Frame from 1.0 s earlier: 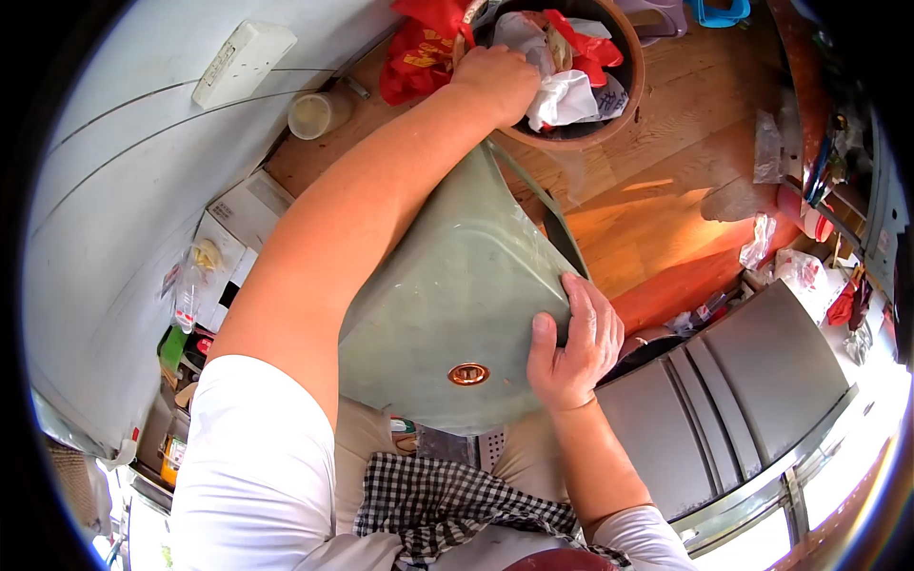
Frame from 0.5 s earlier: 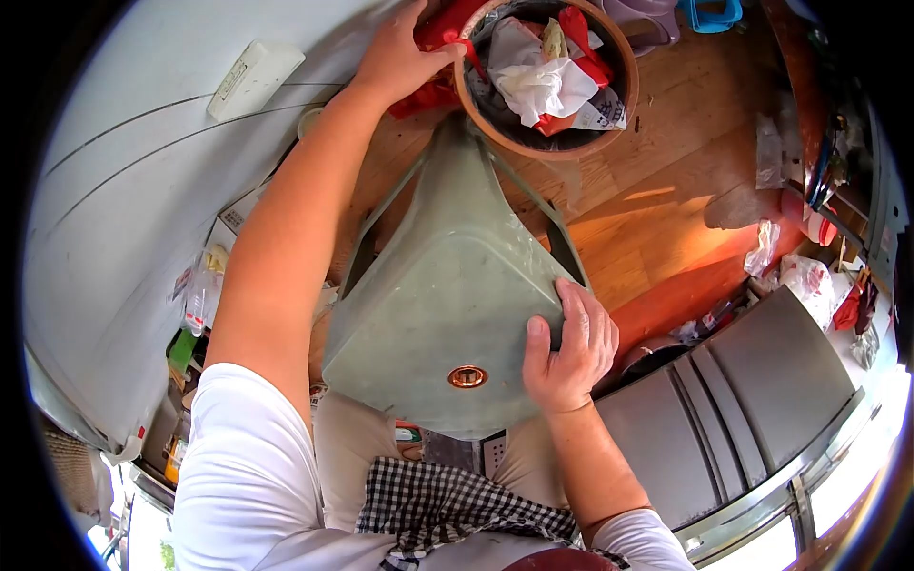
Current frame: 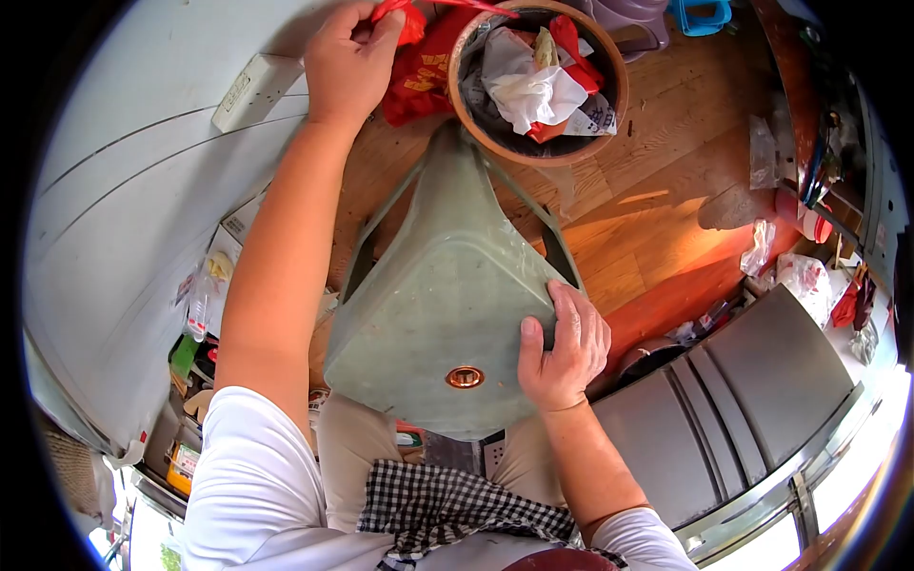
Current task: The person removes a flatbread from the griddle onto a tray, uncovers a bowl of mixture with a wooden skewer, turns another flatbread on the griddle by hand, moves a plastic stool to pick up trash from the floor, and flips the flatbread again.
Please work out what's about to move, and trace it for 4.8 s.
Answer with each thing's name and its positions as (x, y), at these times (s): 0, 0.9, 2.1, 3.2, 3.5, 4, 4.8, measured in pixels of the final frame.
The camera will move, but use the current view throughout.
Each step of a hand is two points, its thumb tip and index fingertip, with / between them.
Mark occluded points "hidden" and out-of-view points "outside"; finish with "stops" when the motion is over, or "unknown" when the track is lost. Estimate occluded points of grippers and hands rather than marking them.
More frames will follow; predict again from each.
green plastic stool: (451, 323) (451, 323) (449, 327) (397, 291) (386, 273) (359, 254) (359, 254)
left hand: (400, 17)/(383, 10) (502, 106)/(515, 80) (326, 399)/(336, 382) (243, 331)/(229, 311) (249, 355)/(218, 333) (341, 513)/(328, 501) (333, 539)/(325, 519)
right hand: (531, 318)/(558, 285) (530, 319)/(555, 287) (538, 327)/(560, 290) (500, 355)/(473, 340) (493, 329)/(465, 315) (549, 465)/(560, 430) (594, 558)/(605, 535)

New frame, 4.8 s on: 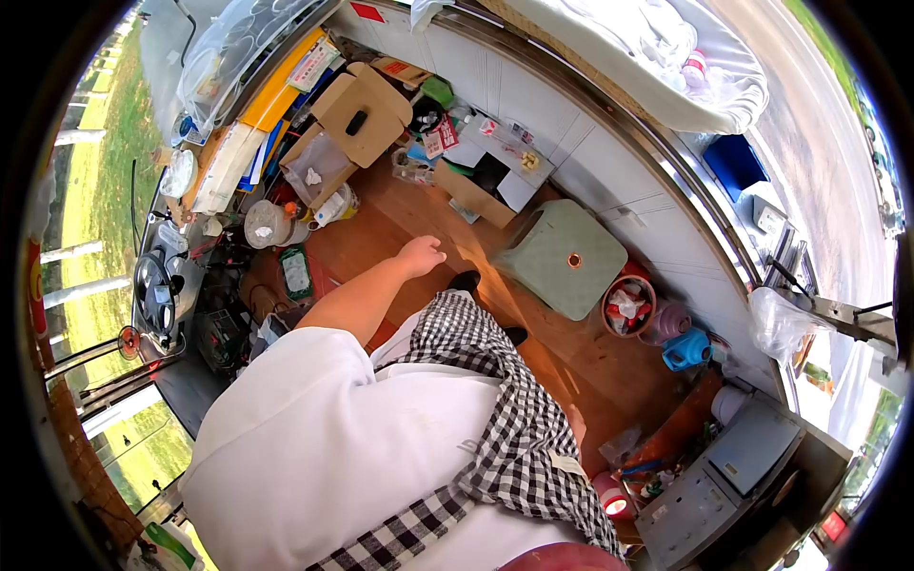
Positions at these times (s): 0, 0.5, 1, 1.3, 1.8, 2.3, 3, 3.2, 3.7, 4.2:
left hand: (442, 256)/(436, 245) (404, 247)/(397, 240) (471, 275)/(468, 269) (523, 302)/(520, 294) (555, 344)/(546, 342) (553, 325)/(552, 323) (615, 365)/(611, 359) (642, 419)/(638, 413) (677, 445)/(675, 439) (768, 507)/(771, 504)
right hand: (567, 407)/(566, 407) (562, 401)/(555, 405) (567, 452)/(561, 449) (549, 481)/(540, 477) (551, 492)/(546, 492) (552, 486)/(544, 480) (532, 503)/(525, 496) (558, 528)/(552, 521) (567, 524)/(563, 520) (633, 537)/(628, 531)

